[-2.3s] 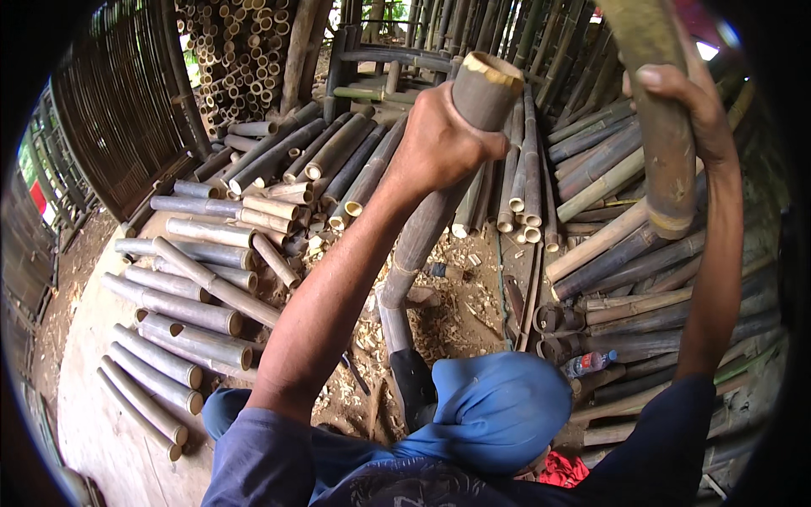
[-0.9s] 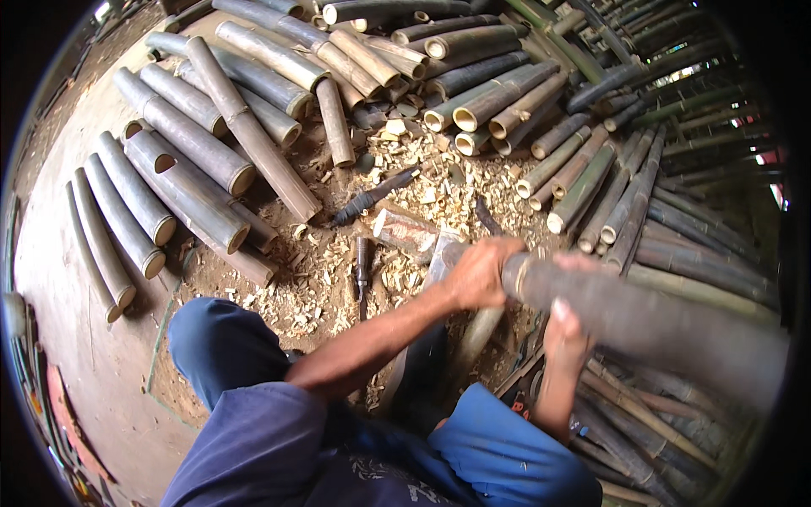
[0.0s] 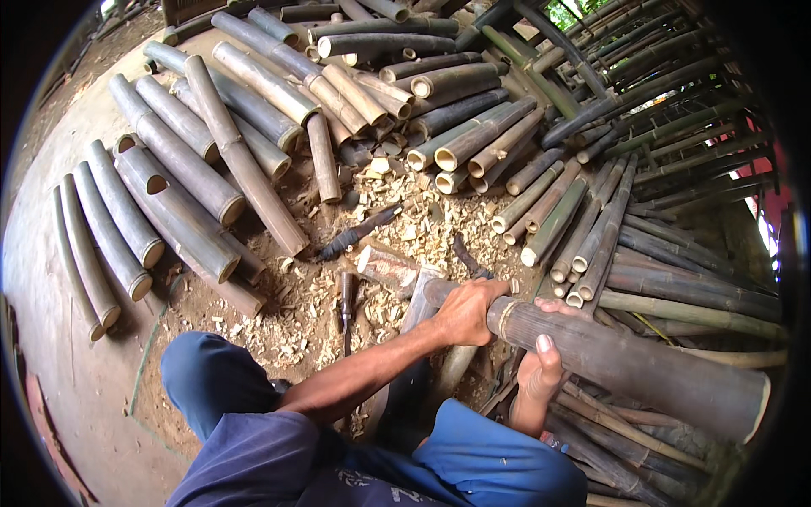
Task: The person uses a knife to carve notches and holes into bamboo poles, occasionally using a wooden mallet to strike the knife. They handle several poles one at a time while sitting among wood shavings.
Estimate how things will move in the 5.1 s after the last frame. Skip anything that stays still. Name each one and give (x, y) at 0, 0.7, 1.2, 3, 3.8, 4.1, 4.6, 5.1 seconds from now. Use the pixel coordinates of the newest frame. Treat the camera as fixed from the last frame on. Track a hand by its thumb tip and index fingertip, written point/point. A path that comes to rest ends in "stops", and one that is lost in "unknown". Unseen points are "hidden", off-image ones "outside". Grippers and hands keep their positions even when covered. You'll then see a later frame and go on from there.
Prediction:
dark brown bamboo pole: (558, 332) (545, 340) (546, 343) (529, 287) stops
pale bamboo mallet: (456, 368) (456, 368) (456, 368) (442, 383) (456, 395) stops
gray bamboo pole with carved holes: (417, 317) (417, 317) (417, 317) (417, 317) (399, 360) (403, 341) (410, 317) (414, 311)
left hand: (487, 310)/(500, 291) (497, 319)/(504, 303) (497, 325)/(504, 308) (368, 278)/(368, 283) (379, 340)/(374, 332) (411, 355)/(395, 342) (405, 321)/(389, 301) (335, 246)/(328, 227)
right hand: (543, 329)/(566, 294) (555, 348)/(579, 307) (559, 356)/(581, 315) (421, 417)/(446, 409) (504, 500)/(525, 495) outside (481, 496)/(490, 480) (449, 390)/(465, 379)

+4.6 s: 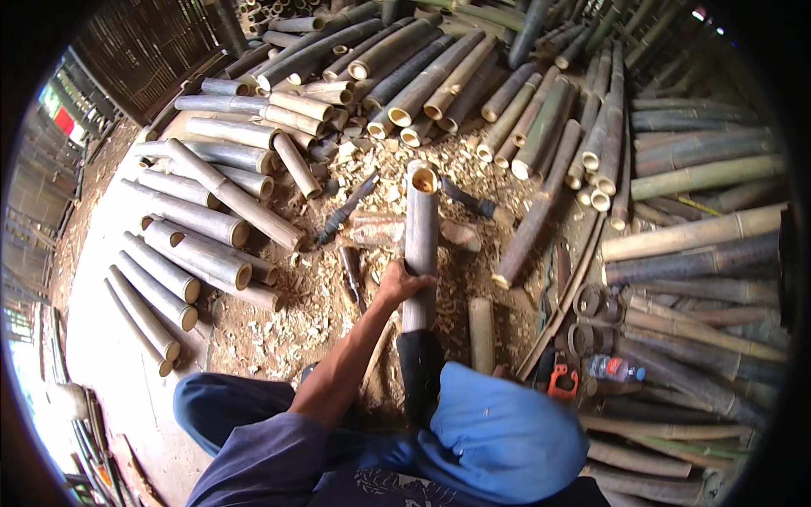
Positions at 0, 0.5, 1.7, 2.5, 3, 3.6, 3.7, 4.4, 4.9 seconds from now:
knife with dark wrapped handle: (347, 208) (353, 202) (488, 267) (486, 290) (474, 308) (493, 300) stops
long gray-tan bamboo pole: (234, 196) (234, 196) (250, 185) (316, 217) (316, 220) (341, 202) (345, 202) (344, 152) (372, 160)
left hand: (423, 275)/(406, 262) (343, 230)/(332, 217) (282, 208)/(285, 202) (304, 209)/(320, 202) (316, 224)/(308, 203) (349, 224)/(338, 191) (354, 226)/(343, 188) (380, 203)/(364, 168) (397, 203)/(387, 176)
right hand: (483, 446)/(487, 422) (480, 334)/(497, 318) (473, 301)/(474, 286) (476, 322)/(473, 313) (467, 335)/(465, 323) (480, 322)/(481, 326) (477, 320)/(478, 324) (479, 335)/(479, 336) (480, 339)/(480, 341)

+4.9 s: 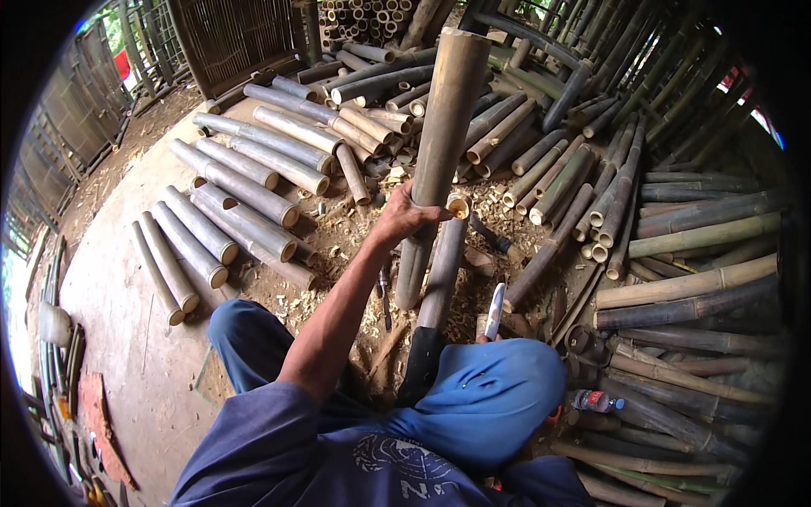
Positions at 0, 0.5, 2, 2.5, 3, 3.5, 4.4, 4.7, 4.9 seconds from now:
knife with dark wrapped handle: (494, 316) (489, 316) (484, 314) (505, 283) (477, 274) (473, 279) (517, 310) (491, 308) (494, 290)
long gray-tan bamboo pole: (433, 177) (415, 185) (441, 185) (538, 283) (500, 260) (504, 262) (434, 175) (391, 176) (392, 171)
left hand: (446, 212)/(440, 192) (418, 226)/(425, 192) (461, 235)/(441, 201) (573, 324)/(572, 263) (542, 287)/(547, 252) (548, 283)/(553, 247) (458, 235)/(437, 216) (390, 214)/(375, 203) (413, 228)/(400, 195)
right hand: (480, 352)/(480, 355) (480, 354)/(479, 356) (476, 335)/(475, 336) (486, 326)/(491, 311) (453, 312)/(468, 290) (481, 321)/(488, 304) (514, 323)/(512, 330) (489, 310)/(483, 313) (490, 289)/(491, 281)

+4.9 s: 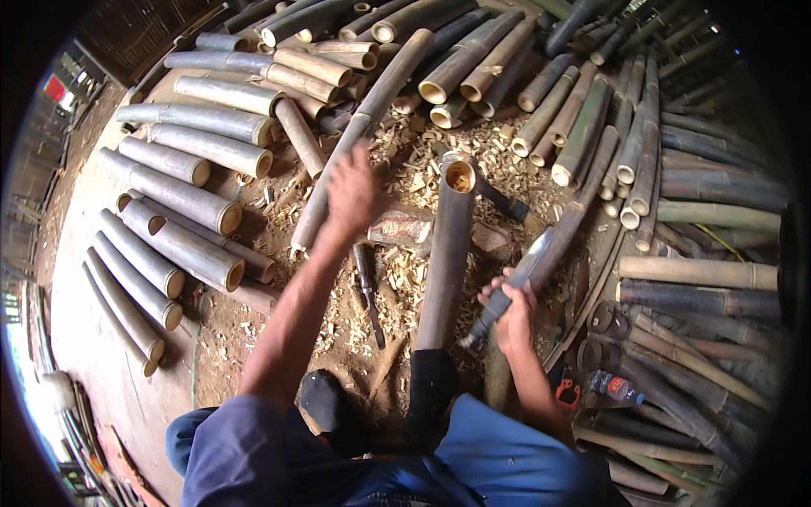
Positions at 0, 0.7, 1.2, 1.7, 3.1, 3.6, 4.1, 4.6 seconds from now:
pale bamboo mallet: (498, 374) (492, 359) (502, 332) (545, 315) (524, 279) (525, 264) (517, 258) (490, 264)
knife with dark wrapped handle: (511, 285) (404, 205) (413, 231) (406, 256) (412, 255) (409, 256) stops
long gray-tan bamboo pole: (351, 137) (365, 151) stops
left hand: (394, 206)/(369, 160) (390, 224)/(381, 222) (395, 240)/(383, 236) (396, 260)/(370, 254) (395, 260)/(368, 252) (395, 263)/(368, 256) (394, 265)/(370, 260) (396, 265)/(371, 266)
right hand: (507, 286)/(506, 271) (473, 391)/(502, 372) (492, 354)/(505, 327) (526, 379)/(524, 346) (511, 311)/(524, 259) (520, 286)/(530, 226) (513, 288)/(520, 230) (494, 292)/(503, 249)

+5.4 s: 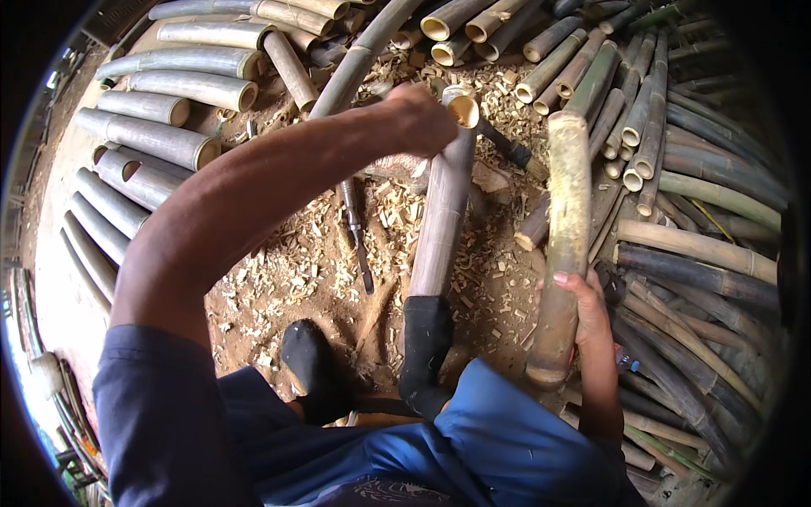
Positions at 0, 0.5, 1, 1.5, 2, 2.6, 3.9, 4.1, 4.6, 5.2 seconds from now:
pale bamboo mallet: (566, 247) (557, 246) (519, 241) (485, 323) (460, 311) (469, 288) (558, 207) (551, 213) (537, 189) (509, 207)
knife with dark wrapped handle: (400, 225) (400, 246) (391, 249) (389, 245) (382, 243) (381, 236) (407, 182) (408, 185) (410, 192) (407, 192)
left hand: (418, 149)/(409, 143) (369, 251)/(358, 232) (353, 241)/(347, 240) (346, 235)/(348, 240) (350, 235)/(343, 238) (349, 230)/(344, 231) (390, 189)/(363, 190) (396, 190)/(375, 187) (393, 199)/(363, 192) (397, 196)/(369, 188)
right hand: (560, 276)/(550, 261) (544, 279)/(548, 256) (520, 299)/(540, 250) (507, 285)/(505, 264) (497, 293)/(495, 272) (506, 287)/(500, 269) (541, 264)/(551, 224) (538, 267)/(544, 228) (515, 264)/(541, 223) (512, 241)/(518, 193)

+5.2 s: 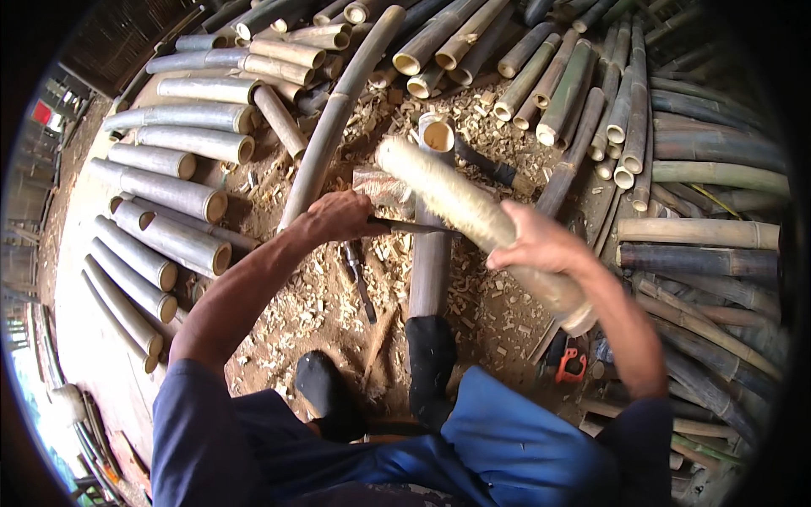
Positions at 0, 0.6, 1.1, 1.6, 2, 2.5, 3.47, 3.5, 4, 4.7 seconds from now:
pale bamboo mallet: (488, 228) (495, 187) (533, 214) (493, 240) (473, 281) (474, 307) (466, 289) (474, 259) (481, 233) (521, 213)
knife with dark wrapped handle: (395, 226) (391, 226) (394, 276) (386, 270) (379, 265) (382, 264) (382, 258) (379, 256) (359, 250) (381, 251)
left hand: (386, 230)/(361, 225) (382, 234)/(358, 231) (376, 284)/(367, 263) (360, 276)/(350, 265) (346, 261)/(346, 261) (352, 255)/(348, 258) (349, 255)/(352, 245) (348, 256)/(351, 247) (365, 260)/(365, 244) (370, 249)/(346, 249)
right hand: (493, 261)/(497, 214) (495, 226)/(500, 180) (525, 250)/(528, 211) (496, 285)/(508, 242) (506, 290)/(487, 257) (496, 284)/(486, 265) (489, 269)/(485, 250) (492, 269)/(489, 247) (516, 247)/(517, 211) (511, 257)/(520, 215)

